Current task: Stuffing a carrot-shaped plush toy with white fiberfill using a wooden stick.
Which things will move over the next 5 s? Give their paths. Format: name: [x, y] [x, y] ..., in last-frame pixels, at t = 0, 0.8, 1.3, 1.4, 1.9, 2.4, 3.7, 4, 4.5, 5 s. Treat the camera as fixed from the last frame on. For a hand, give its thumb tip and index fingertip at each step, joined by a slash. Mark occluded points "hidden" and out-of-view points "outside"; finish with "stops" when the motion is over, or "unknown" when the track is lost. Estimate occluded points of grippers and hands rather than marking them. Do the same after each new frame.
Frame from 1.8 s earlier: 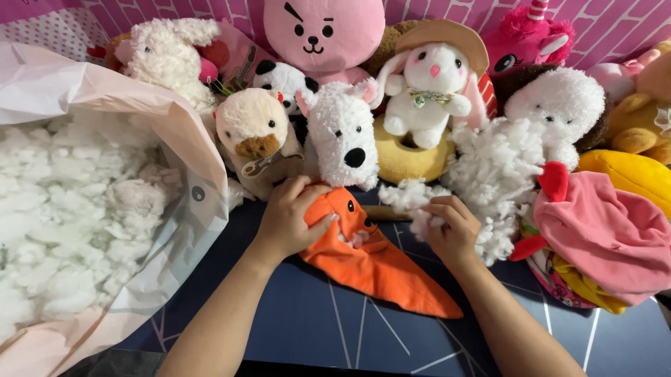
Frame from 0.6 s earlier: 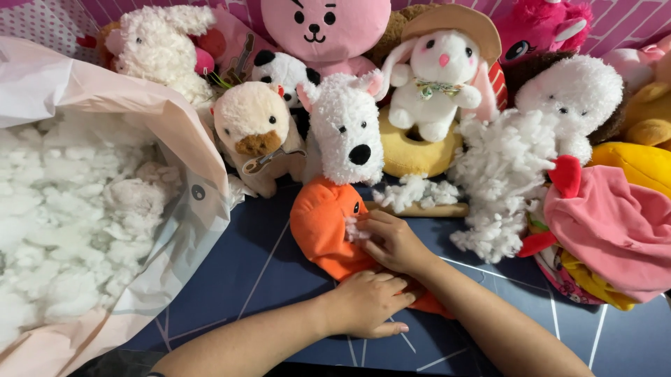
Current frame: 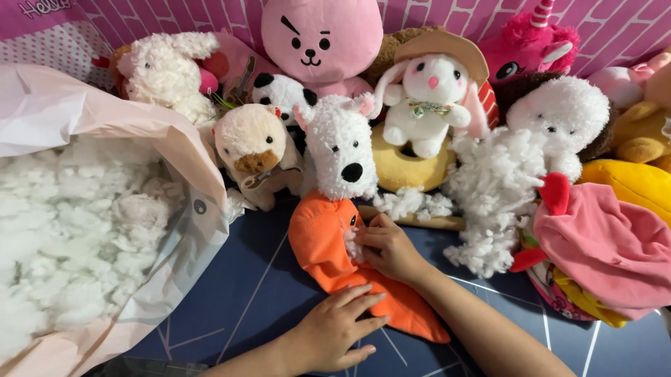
orange carrot plush toy: [354, 267] [348, 269] [347, 270] [347, 271] [347, 267] [337, 261] [330, 253] [328, 254] [332, 253] [330, 246]
white fiberfill tuft: [354, 244] [344, 246] [339, 224] [339, 224] [345, 233] [339, 228] hidden hidden hidden hidden
left hand: [373, 350]/[387, 320] [366, 339]/[367, 304] [373, 355]/[373, 313] [371, 348]/[372, 313] [336, 314]/[334, 284] [342, 322]/[340, 284] [312, 231]/[303, 195] [297, 229]/[304, 203] [317, 230]/[311, 197] [307, 212]/[319, 198]
right hand: [360, 243]/[351, 244] [352, 259]/[345, 257] [342, 243]/[342, 254] [347, 242]/[340, 250] [347, 252]/[357, 237] [343, 249]/[348, 257] [323, 278]/[336, 260] [327, 281]/[328, 255] [331, 269]/[330, 254] [330, 282]/[325, 248]

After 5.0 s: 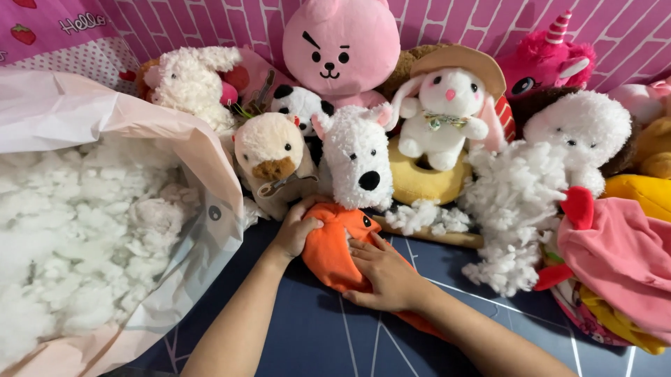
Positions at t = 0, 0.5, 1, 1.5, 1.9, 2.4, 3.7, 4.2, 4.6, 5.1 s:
orange carrot plush toy: [344, 257] [343, 258] [353, 265] [367, 270] [361, 278] [348, 274] [361, 277] stops
wooden stick: [432, 235] [432, 235] [432, 235] [432, 235] [432, 235] [432, 235] [426, 221] [396, 258] [380, 261] [399, 264]
white fiberfill tuft: hidden hidden [413, 218] [402, 220] [367, 259] [353, 246] hidden hidden hidden hidden
left hand: [321, 221]/[333, 208] [323, 212]/[333, 201] [311, 206]/[319, 197] [311, 206]/[319, 196] [326, 217]/[334, 203] [332, 222]/[344, 207] [318, 213]/[328, 199] [318, 211]/[326, 199] [330, 220]/[334, 204] [324, 213]/[329, 202]
right hand: [344, 294]/[339, 259] [344, 286]/[344, 248] [369, 258]/[368, 244] [403, 226]/[405, 216] [368, 264]/[380, 267] [356, 277]/[351, 278] [466, 238]/[455, 224] [418, 269]/[412, 253] [379, 270]/[379, 257] [417, 249]/[429, 248]

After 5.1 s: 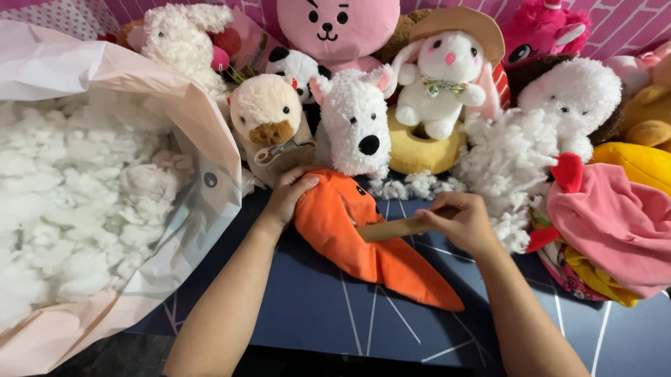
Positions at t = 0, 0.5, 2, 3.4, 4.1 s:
orange carrot plush toy: [363, 245] [359, 257] [352, 248] [363, 249] [340, 274]
wooden stick: [398, 227] [380, 233] [404, 207] [399, 209] [387, 246]
left hand: [324, 178]/[328, 169] [321, 173]/[336, 167] [315, 167]/[328, 169] [327, 175]/[340, 178] [335, 172]/[351, 176]
right hand: [415, 213]/[428, 212] [392, 219]/[398, 218] [432, 194]/[440, 207] [427, 200]/[428, 212] [391, 228]/[399, 236]

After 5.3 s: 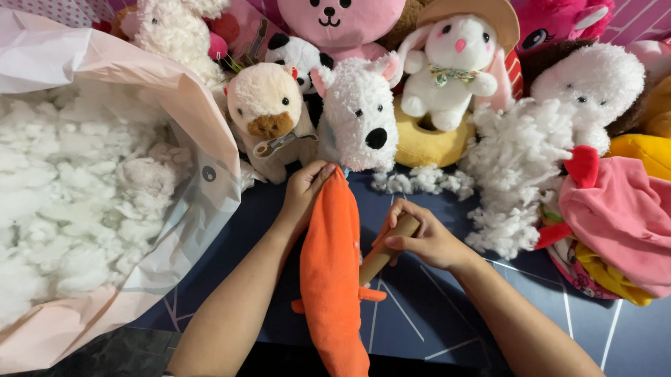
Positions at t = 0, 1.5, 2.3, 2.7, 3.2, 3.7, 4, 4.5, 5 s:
orange carrot plush toy: [333, 270] [360, 251] [351, 250] [357, 260] [371, 251] [364, 256] [373, 254] [364, 251] [360, 250]
wooden stick: [385, 251] [396, 211] [400, 220] [399, 211] [414, 200] [415, 278] [420, 272] [484, 291] [439, 292]
left hand: [336, 163]/[347, 174] [339, 164]/[346, 160] [342, 184]/[347, 186] [347, 202]/[360, 176] [347, 265]/[340, 247] [356, 321]/[341, 321] [378, 321]/[366, 302] [357, 310]/[338, 316] [354, 311]/[349, 308]
right hand: [382, 242]/[390, 229] [387, 217]/[387, 191] [384, 231]/[396, 203] [390, 219]/[396, 188] [404, 219]/[419, 163] [401, 284]/[410, 269] [411, 278]/[421, 264] [543, 311]/[545, 293] [480, 297]/[479, 290]

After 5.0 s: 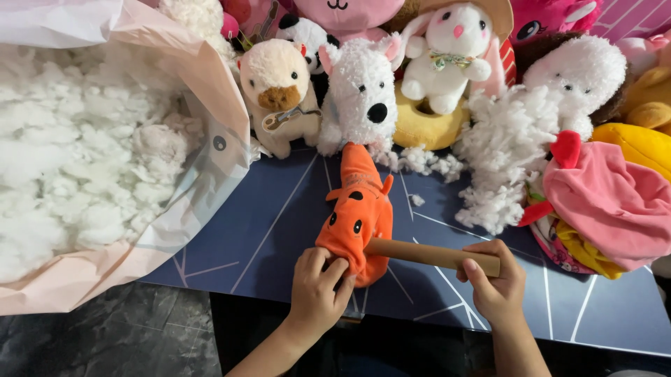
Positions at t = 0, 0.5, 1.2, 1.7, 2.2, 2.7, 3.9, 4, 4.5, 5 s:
orange carrot plush toy: [359, 215] [353, 212] [345, 209] [344, 213] [345, 213] [353, 215] [375, 248] [373, 242] [374, 240] [333, 229]
wooden stick: [430, 256] [417, 254] [390, 253] [400, 254] [409, 267] [401, 261] [429, 261] [424, 257] [474, 260] [426, 265]
left hand: [351, 269]/[347, 266] [363, 273]/[349, 278] [360, 280]/[348, 287] [372, 280]/[353, 293] [359, 282]/[366, 271] [384, 296]/[368, 307] [353, 239]/[354, 206] [357, 227]/[358, 195] [346, 219]/[344, 192] [382, 280]/[391, 280]
right hand: [466, 259]/[466, 255] [435, 264]/[427, 250] [398, 268]/[394, 249] [402, 266]/[399, 240] [434, 279]/[420, 268] [402, 267]/[398, 247] [418, 262]/[410, 244] [416, 258]/[406, 240] [505, 271]/[498, 258] [435, 272]/[431, 265]

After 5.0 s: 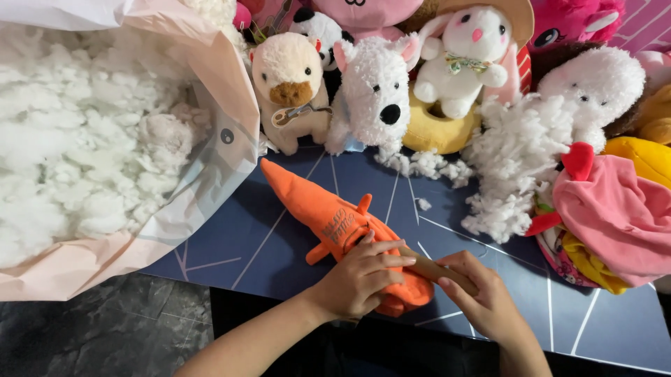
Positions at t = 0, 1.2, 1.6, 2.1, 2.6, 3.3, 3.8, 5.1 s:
orange carrot plush toy: [341, 230] [344, 210] [347, 211] [380, 227] [386, 231] [386, 229] [370, 221] [368, 212]
wooden stick: [432, 271] [388, 249] [375, 219] [422, 255] [415, 249] [452, 253] [429, 247] [458, 255]
left hand: [389, 285]/[398, 286] [349, 280]/[352, 228] [349, 285]/[365, 240] [379, 289]/[366, 238] [375, 260]/[377, 215] [340, 182]/[334, 168] [316, 159]/[352, 161] [353, 252]/[353, 238]
right hand: [442, 280]/[438, 272] [399, 272]/[398, 252] [372, 232]/[371, 213] [413, 264]/[411, 234] [409, 261]/[407, 232] [459, 265]/[446, 241] [434, 253]/[422, 232] [485, 272]/[469, 253]

